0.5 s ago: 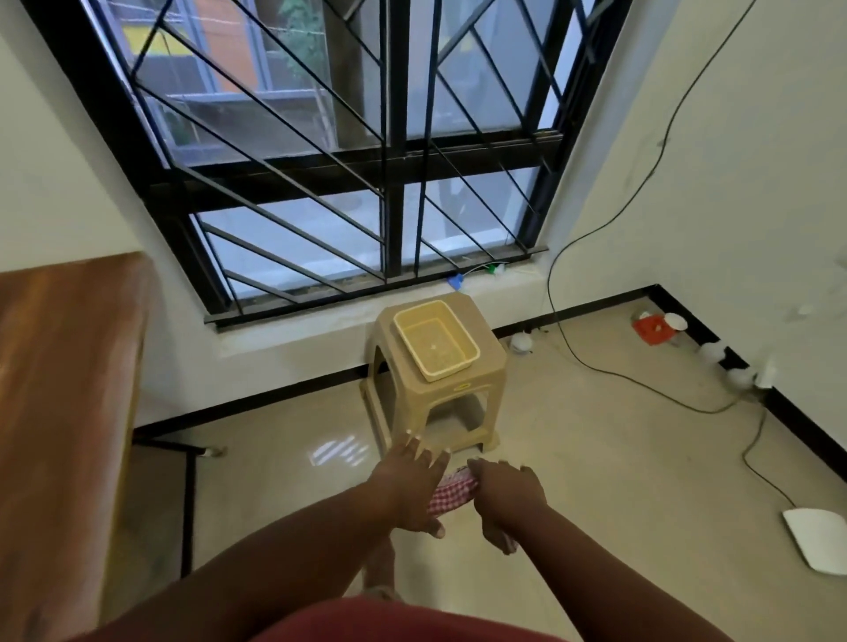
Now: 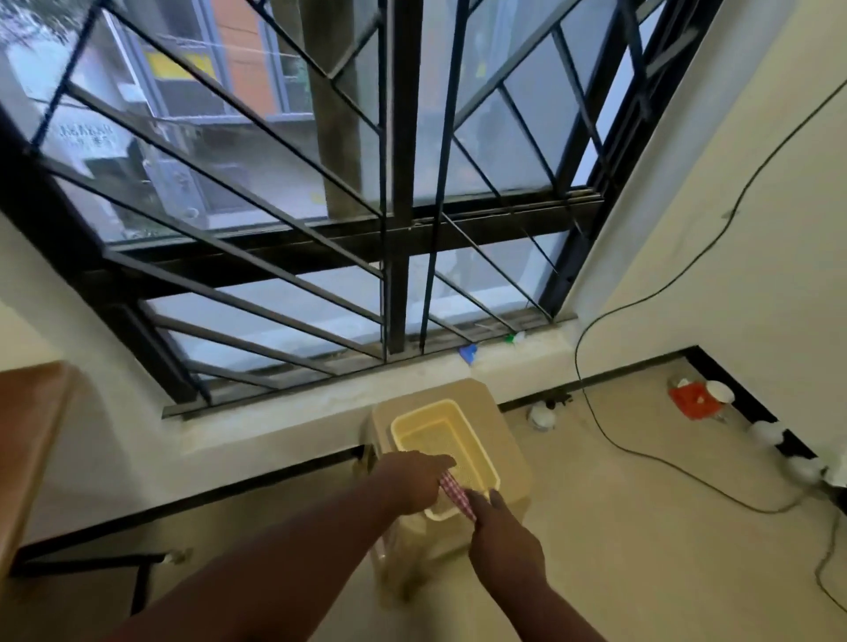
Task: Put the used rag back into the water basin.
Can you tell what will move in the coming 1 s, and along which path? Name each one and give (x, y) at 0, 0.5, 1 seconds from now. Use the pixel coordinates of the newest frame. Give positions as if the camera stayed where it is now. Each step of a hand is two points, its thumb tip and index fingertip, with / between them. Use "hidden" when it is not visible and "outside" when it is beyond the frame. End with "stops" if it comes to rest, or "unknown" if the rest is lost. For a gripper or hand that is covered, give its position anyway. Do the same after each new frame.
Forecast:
red and white checkered rag: (457, 495) (452, 425) (446, 450)
left hand: (434, 475)/(456, 451) (430, 419)/(444, 406) (416, 448)/(432, 423)
right hand: (480, 521)/(464, 481) (471, 460)/(469, 444) (439, 478)/(440, 470)

